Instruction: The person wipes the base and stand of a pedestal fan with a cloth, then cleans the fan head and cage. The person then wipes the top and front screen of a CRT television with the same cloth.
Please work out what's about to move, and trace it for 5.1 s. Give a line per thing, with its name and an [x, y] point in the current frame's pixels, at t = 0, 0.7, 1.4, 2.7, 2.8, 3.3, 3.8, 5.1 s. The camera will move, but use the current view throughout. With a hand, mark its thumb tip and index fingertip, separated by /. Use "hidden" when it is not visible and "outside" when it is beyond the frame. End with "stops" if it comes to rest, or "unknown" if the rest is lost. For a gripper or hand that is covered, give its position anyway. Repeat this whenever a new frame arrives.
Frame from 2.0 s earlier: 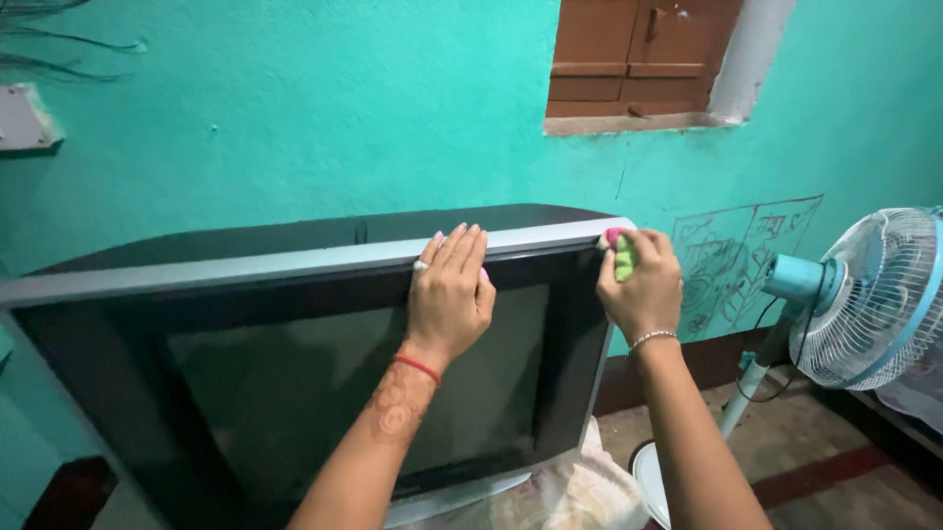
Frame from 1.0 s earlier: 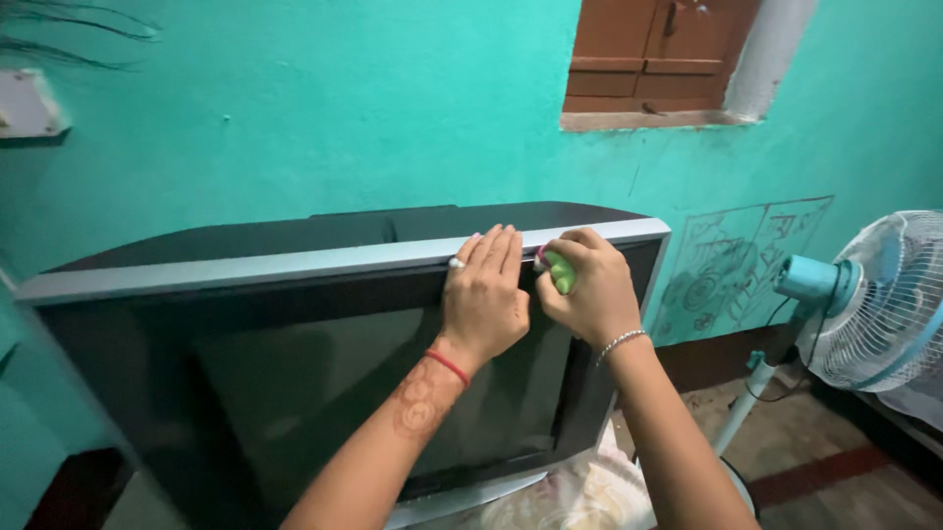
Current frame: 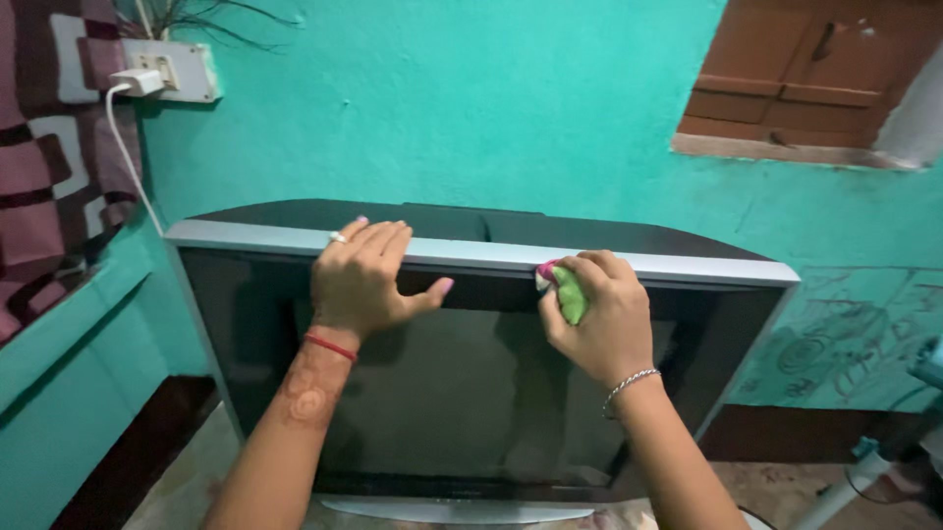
multicolored cleaning cloth: [563, 290] [400, 260] [299, 273] [212, 257] [217, 250] [229, 283] [245, 329] [312, 281]
left hand: [449, 281]/[403, 233] [390, 302]/[371, 217] [291, 302]/[205, 205] [136, 238]/[122, 196] [120, 238]/[144, 211] [147, 248]/[175, 225] [164, 243]/[191, 225] [271, 272]/[257, 226]
right hand: [552, 291]/[561, 268] [392, 268]/[395, 243] [294, 277]/[298, 253] [193, 289]/[173, 265] [186, 280]/[167, 246] [202, 321]/[174, 292] [237, 373]/[191, 343] [313, 300]/[282, 278]

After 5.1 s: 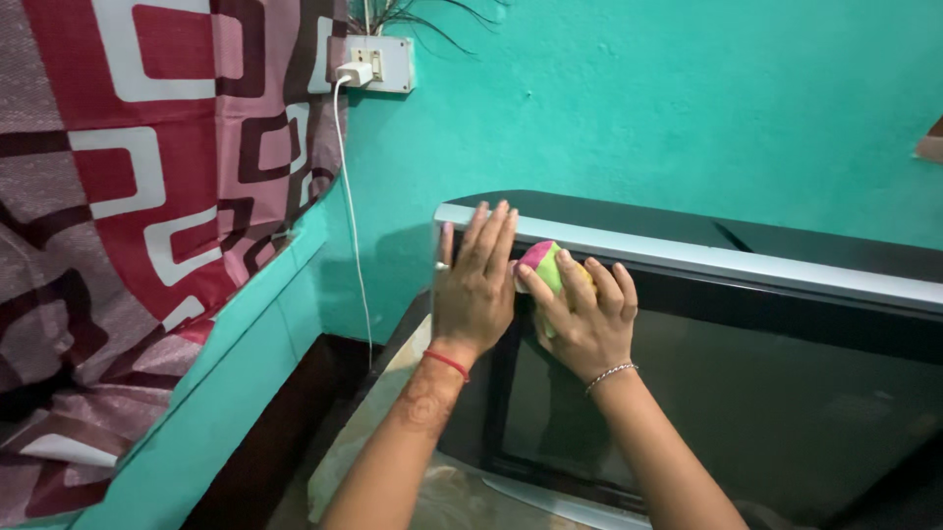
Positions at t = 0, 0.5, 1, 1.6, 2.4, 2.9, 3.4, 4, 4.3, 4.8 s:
multicolored cleaning cloth: [550, 274] [624, 279] [622, 274] [645, 277] [734, 291] [781, 272] [815, 282] [886, 325] [889, 345] outside
left hand: [511, 260]/[508, 214] [519, 252]/[514, 207] [581, 257]/[580, 209] [609, 259]/[613, 211] [599, 251]/[589, 204] [737, 274]/[735, 216] [762, 291]/[762, 230] [754, 290]/[765, 244] [753, 292]/[760, 247] [756, 303]/[762, 255]
right hand: [543, 292]/[525, 269] [620, 296]/[601, 269] [597, 292]/[586, 264] [623, 299]/[615, 270] [721, 324]/[697, 287] [738, 317]/[740, 268] [775, 311]/[772, 277] [839, 333]/[872, 300] [843, 373]/[876, 324] outside

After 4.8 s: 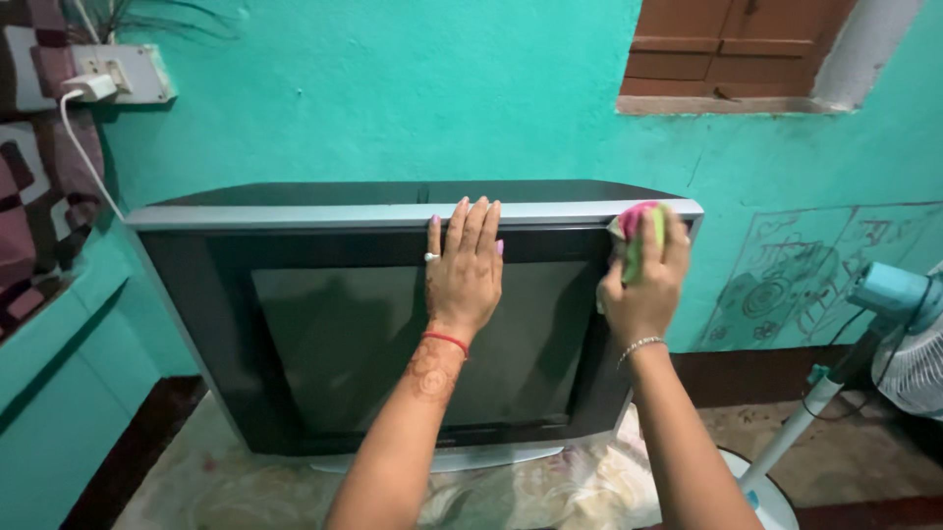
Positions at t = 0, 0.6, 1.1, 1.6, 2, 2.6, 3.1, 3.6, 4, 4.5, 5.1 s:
multicolored cleaning cloth: [639, 238] [627, 253] [629, 280] [656, 225] [662, 248] [642, 312] [636, 248] [602, 306] [592, 338] [629, 307] [648, 298]
left hand: [499, 245]/[495, 205] [503, 246]/[490, 202] [511, 237]/[491, 202] [572, 238]/[567, 201] [572, 241]/[568, 204] [574, 245]/[569, 208] [572, 253]/[571, 210] [572, 253]/[571, 212] [571, 256]/[569, 213] [578, 259]/[585, 217] [578, 259]/[575, 224]
right hand: [621, 259]/[645, 210] [601, 287]/[617, 237] [626, 313]/[620, 267] [623, 243]/[643, 206] [639, 257]/[667, 226] [621, 324]/[637, 294] [622, 271]/[632, 237] [590, 325]/[592, 300] [581, 360]/[580, 335] [633, 336]/[622, 308] [645, 310]/[649, 285]

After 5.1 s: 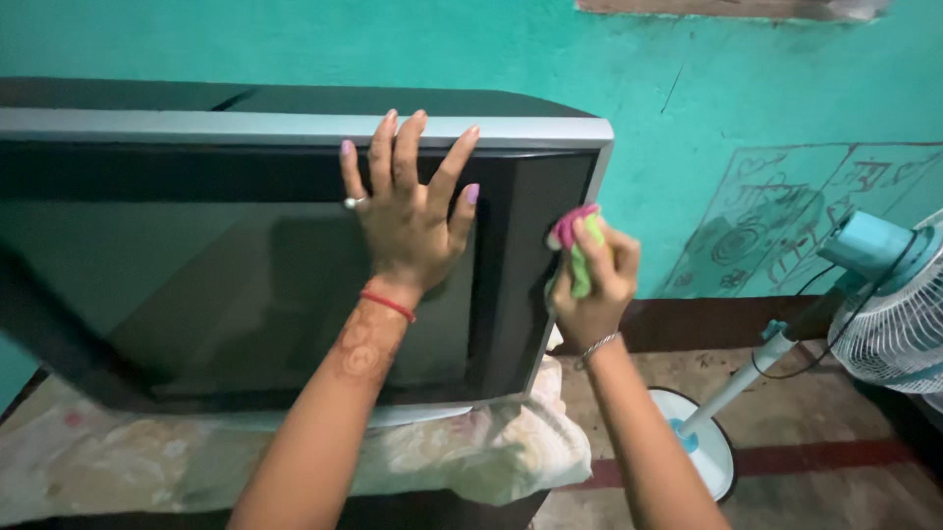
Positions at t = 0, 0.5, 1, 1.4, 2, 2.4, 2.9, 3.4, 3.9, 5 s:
multicolored cleaning cloth: [578, 241] [562, 311] [547, 318] [520, 230] [520, 350] [521, 392] [538, 418] [578, 350] [566, 378] [541, 445]
left hand: [473, 183]/[472, 132] [463, 184]/[467, 135] [459, 188]/[465, 131] [446, 222]/[456, 165] [464, 340]/[453, 301] [472, 384]/[471, 353] [483, 452]/[501, 409] [541, 366]/[562, 332] [550, 403]/[573, 377] [521, 468]/[540, 433]
right hand: [575, 256]/[577, 225] [557, 322]/[560, 295] [546, 339]/[545, 302] [500, 255]/[493, 214] [501, 365]/[495, 344] [504, 403]/[494, 394] [511, 451]/[503, 436] [569, 350]/[569, 324] [560, 411]/[568, 370] [570, 463]/[541, 438]

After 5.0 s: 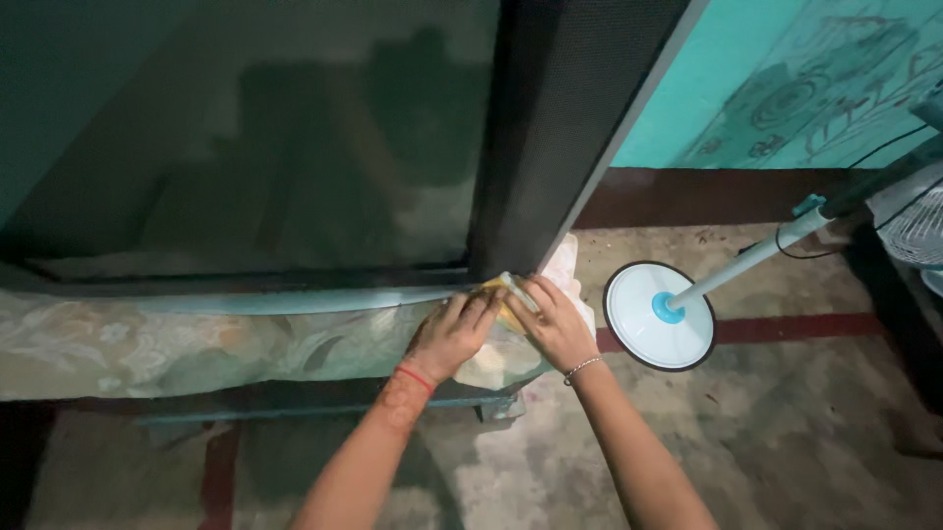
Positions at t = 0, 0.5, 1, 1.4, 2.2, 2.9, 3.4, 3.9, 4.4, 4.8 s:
multicolored cleaning cloth: [504, 299] [524, 246] [498, 294] [494, 305] [559, 238] [515, 296] [511, 307] [494, 310] [369, 274] [205, 179]
left hand: [480, 319]/[503, 287] [491, 265]/[522, 234] [467, 310]/[491, 291] [469, 324]/[487, 296] [521, 259]/[548, 230] [492, 317]/[511, 294] [498, 329]/[512, 307] [466, 327]/[482, 290] [357, 311]/[385, 307] [198, 247]/[99, 136]
right hand: [533, 317]/[505, 292] [538, 253]/[524, 241] [522, 307]/[497, 288] [516, 319]/[492, 298] [579, 256]/[562, 232] [528, 312]/[520, 291] [518, 326]/[511, 301] [518, 334]/[503, 298] [410, 308]/[374, 255] [290, 224]/[318, 98]

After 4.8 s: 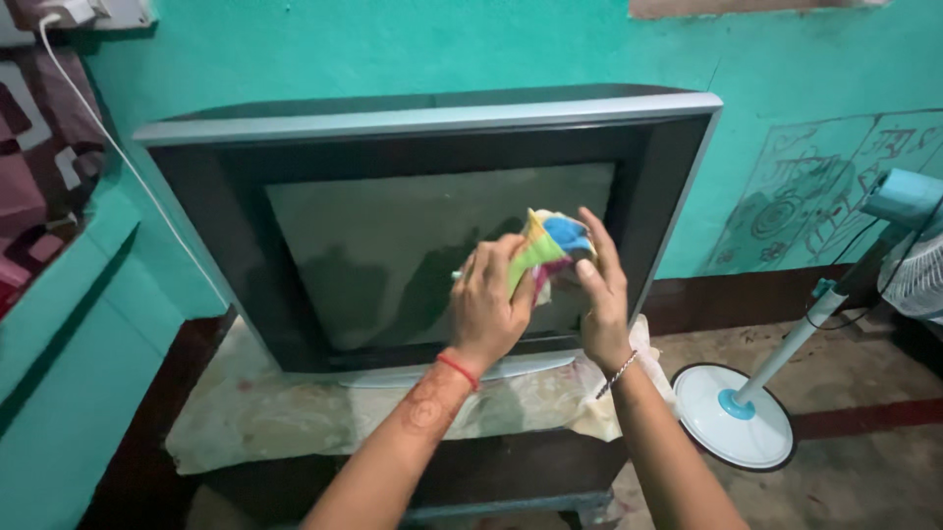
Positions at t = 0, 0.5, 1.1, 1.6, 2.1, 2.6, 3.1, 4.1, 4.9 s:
multicolored cleaning cloth: [545, 249] [588, 170] [628, 132] [564, 138] [477, 136] [403, 145] [274, 155] [166, 114] [188, 210]
left hand: [542, 276]/[524, 234] [596, 225]/[616, 174] [635, 166]/[646, 128] [558, 164]/[575, 121] [481, 169]/[492, 128] [404, 183]/[415, 144] [292, 185]/[297, 157] [205, 155]/[166, 115] [214, 230]/[189, 195]
right hand: [576, 263]/[583, 216] [666, 179]/[637, 151] [661, 152]/[656, 110] [636, 143]/[634, 108] [504, 150]/[518, 96] [428, 158]/[446, 102] [277, 174]/[290, 110] [209, 120]/[203, 77] [223, 149]/[219, 101]

